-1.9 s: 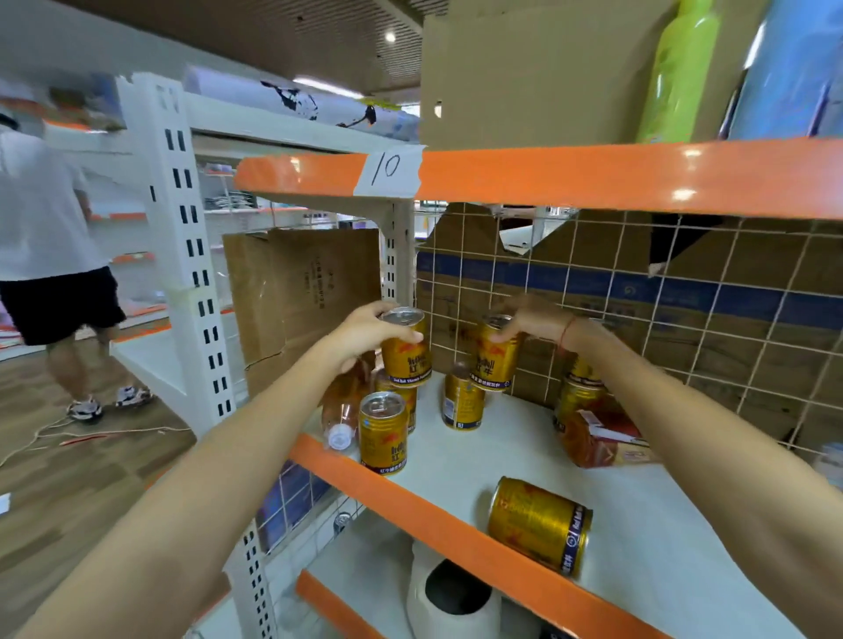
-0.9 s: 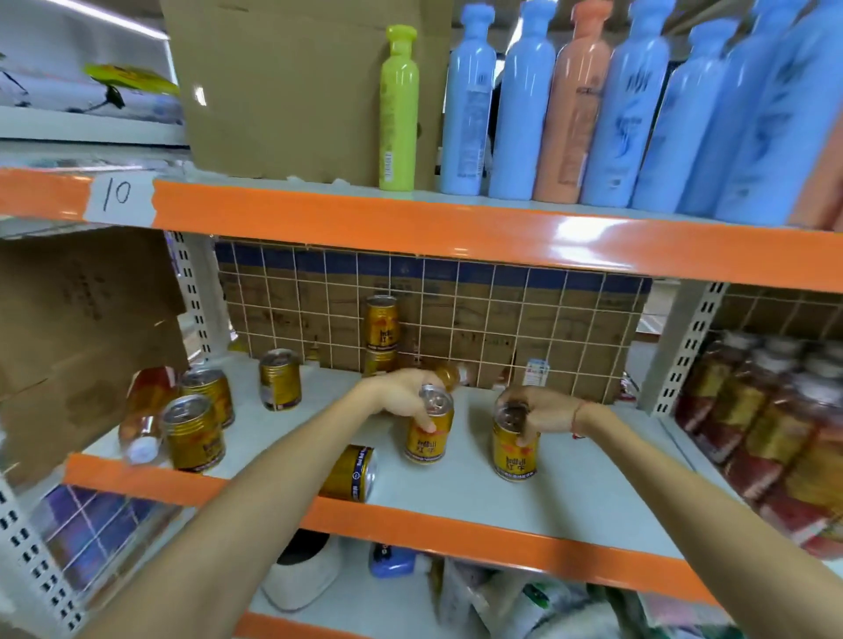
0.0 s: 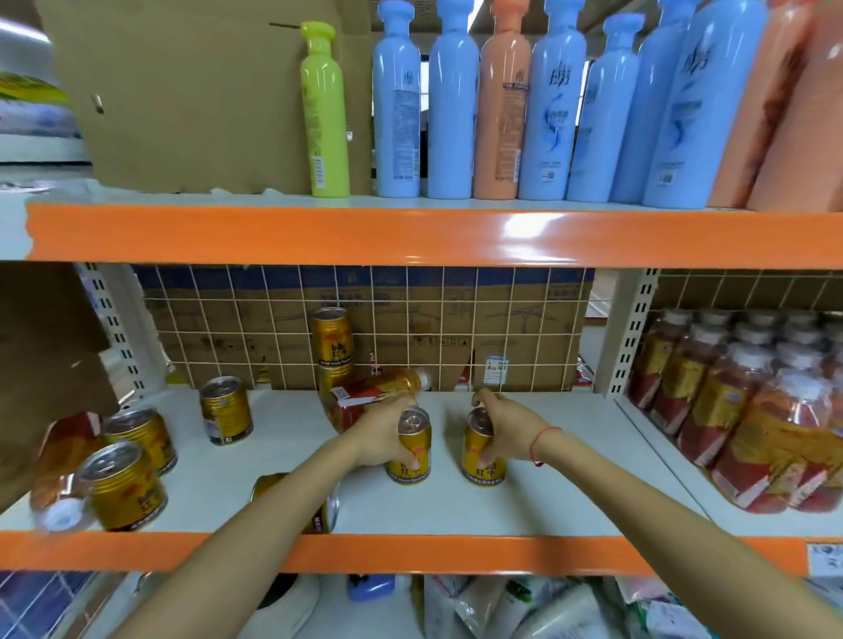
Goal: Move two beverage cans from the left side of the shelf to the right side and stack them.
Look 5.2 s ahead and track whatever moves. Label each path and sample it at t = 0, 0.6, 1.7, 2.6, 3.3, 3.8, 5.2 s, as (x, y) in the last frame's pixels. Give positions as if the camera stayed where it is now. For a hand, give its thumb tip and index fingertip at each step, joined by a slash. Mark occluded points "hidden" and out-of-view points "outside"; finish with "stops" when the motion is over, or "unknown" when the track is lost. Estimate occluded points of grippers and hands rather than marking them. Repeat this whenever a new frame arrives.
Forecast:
gold Red Bull can: (410, 445) (469, 474) outside outside outside outside outside
gold Red Bull can: (483, 447) (562, 491) outside outside outside outside outside
left hand: (420, 466)/(421, 411) (478, 501)/(482, 426) outside outside outside outside outside
right hand: (478, 463)/(472, 402) (559, 515)/(560, 446) outside outside outside outside outside

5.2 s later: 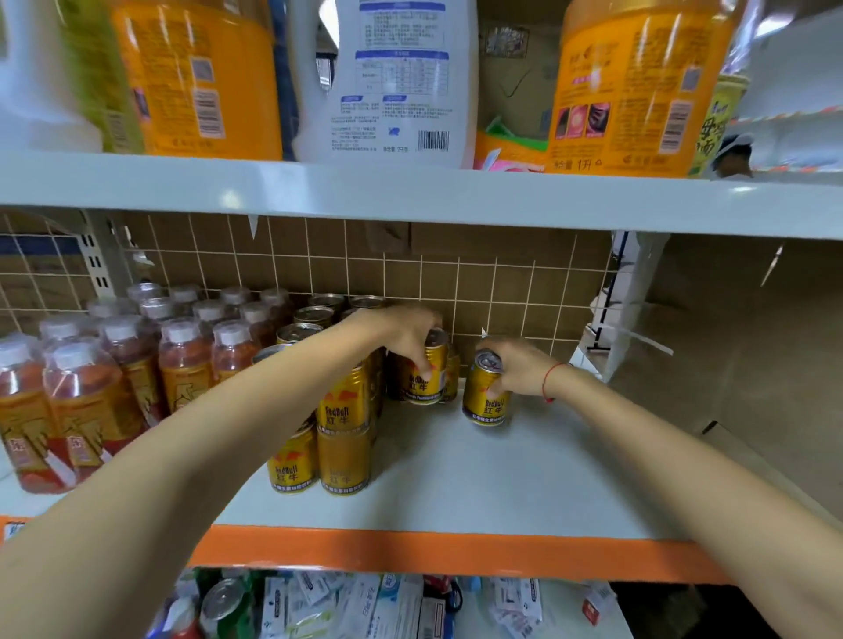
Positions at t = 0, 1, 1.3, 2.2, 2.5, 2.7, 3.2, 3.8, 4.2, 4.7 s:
gold Red Bull can: (424, 368) (406, 330) stops
gold Red Bull can: (487, 387) (451, 333) (446, 330) stops
left hand: (430, 378)/(439, 337) (414, 338)/(417, 306) (414, 335)/(416, 307) (420, 309)/(416, 304) (419, 309)/(415, 305) (420, 309)/(414, 304) (420, 310)/(412, 303) (424, 318)/(412, 294) (420, 347)/(406, 309) (384, 408)/(366, 339)
right hand: (486, 394)/(474, 344) (448, 335)/(438, 311) (443, 333)/(433, 306) (434, 313)/(434, 306) (431, 312)/(436, 312) (432, 313)/(435, 312) (431, 311)/(432, 294) (431, 317)/(433, 295) (431, 345)/(433, 305) (410, 401)/(414, 348)

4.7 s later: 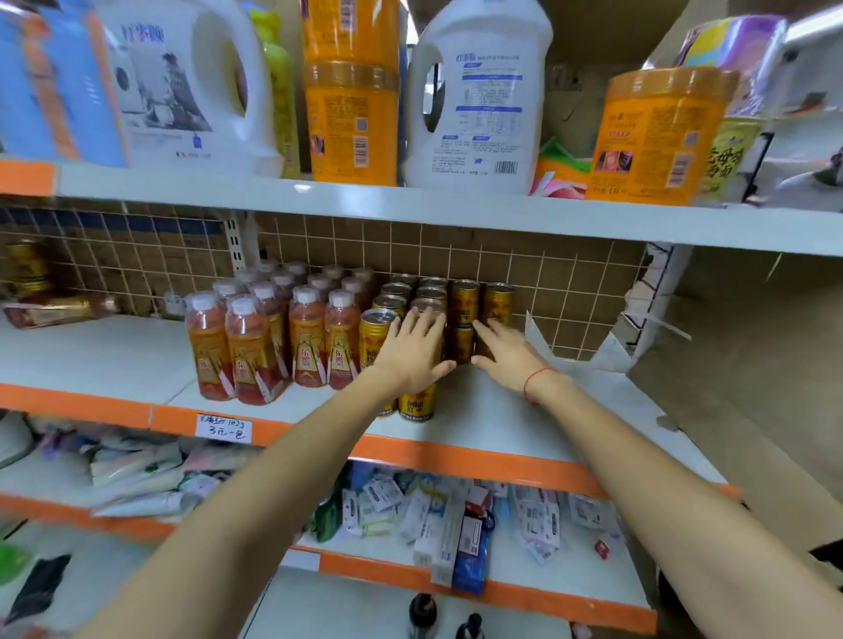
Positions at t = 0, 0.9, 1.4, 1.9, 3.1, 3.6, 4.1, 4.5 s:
left hand: (454, 356)/(442, 307) (17, 456)/outside outside outside outside outside outside outside
right hand: (471, 355)/(476, 317) (119, 404)/(121, 354) outside outside outside outside outside outside

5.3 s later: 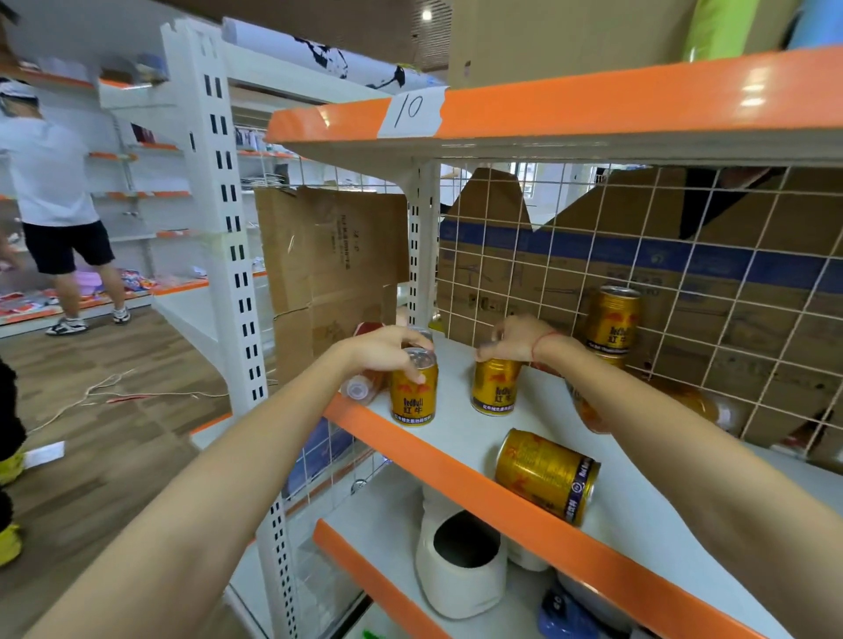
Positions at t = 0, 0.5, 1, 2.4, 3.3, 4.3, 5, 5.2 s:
gold Red Bull can: (414, 386) (424, 386) (427, 387) (837, 556) hidden hidden hidden hidden
gold Red Bull can: (497, 379) (498, 384) (500, 384) outside hidden hidden hidden hidden
left hand: (423, 376)/(435, 350) (448, 393)/(447, 348) (439, 408)/(441, 349) outside unknown
right hand: (473, 353)/(498, 353) (476, 391)/(480, 351) (493, 398)/(490, 348) outside unknown

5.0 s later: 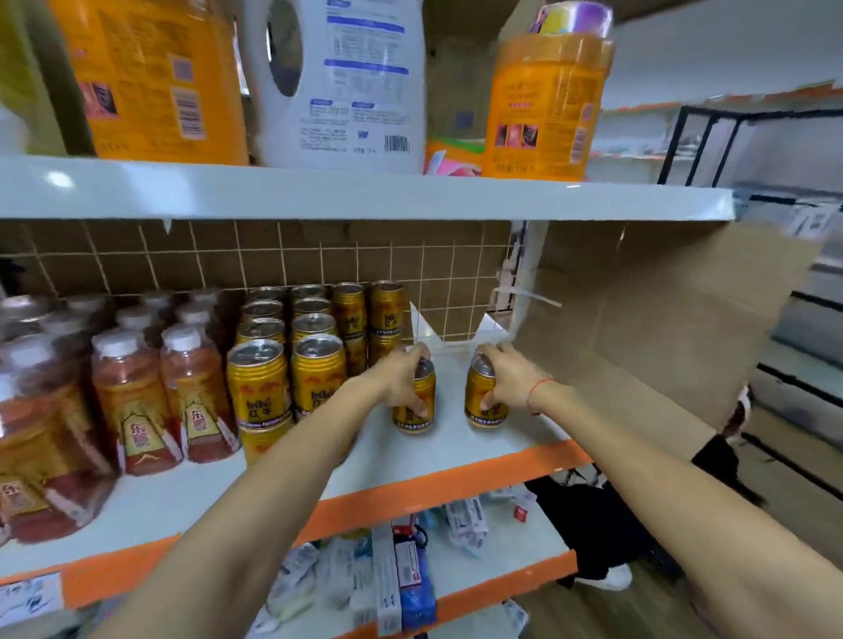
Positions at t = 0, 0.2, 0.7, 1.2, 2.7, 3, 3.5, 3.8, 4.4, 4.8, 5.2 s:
gold Red Bull can: (414, 394) (404, 393) (387, 393) (375, 385) (360, 367) (359, 368) (359, 368) (358, 369) (359, 368) (364, 375) (364, 375)
gold Red Bull can: (486, 390) (469, 385) (430, 388) (427, 387) (393, 365) stops
left hand: (426, 411)/(429, 356) (413, 410)/(411, 356) (394, 403)/(389, 358) (378, 386)/(377, 352) (364, 354)/(356, 335) (364, 355)/(356, 338) (364, 355)/(355, 338) (364, 355)/(356, 339) (365, 355)/(358, 341) (382, 374)/(378, 341) (400, 391)/(386, 334)
right hand: (478, 406)/(478, 351) (466, 401)/(454, 350) (429, 402)/(410, 359) (426, 401)/(407, 356) (397, 372)/(392, 339) (395, 360)/(391, 342) (390, 356)/(390, 344) (391, 356)/(390, 343) (390, 355)/(390, 343) (409, 358)/(405, 336) (426, 389)/(418, 348)

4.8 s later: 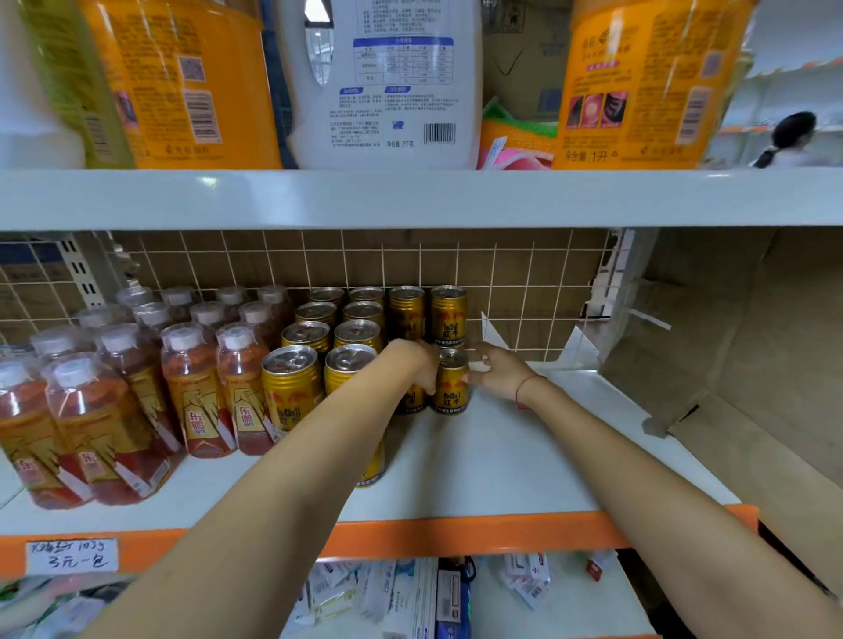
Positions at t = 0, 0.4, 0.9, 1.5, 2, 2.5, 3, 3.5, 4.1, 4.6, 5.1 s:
left hand: (432, 389)/(434, 352) (444, 414)/(435, 349) (335, 564)/(313, 471) outside outside outside outside outside outside outside outside
right hand: (463, 375)/(463, 349) (473, 416)/(471, 367) (371, 528)/(373, 441) outside outside outside outside outside outside outside outside

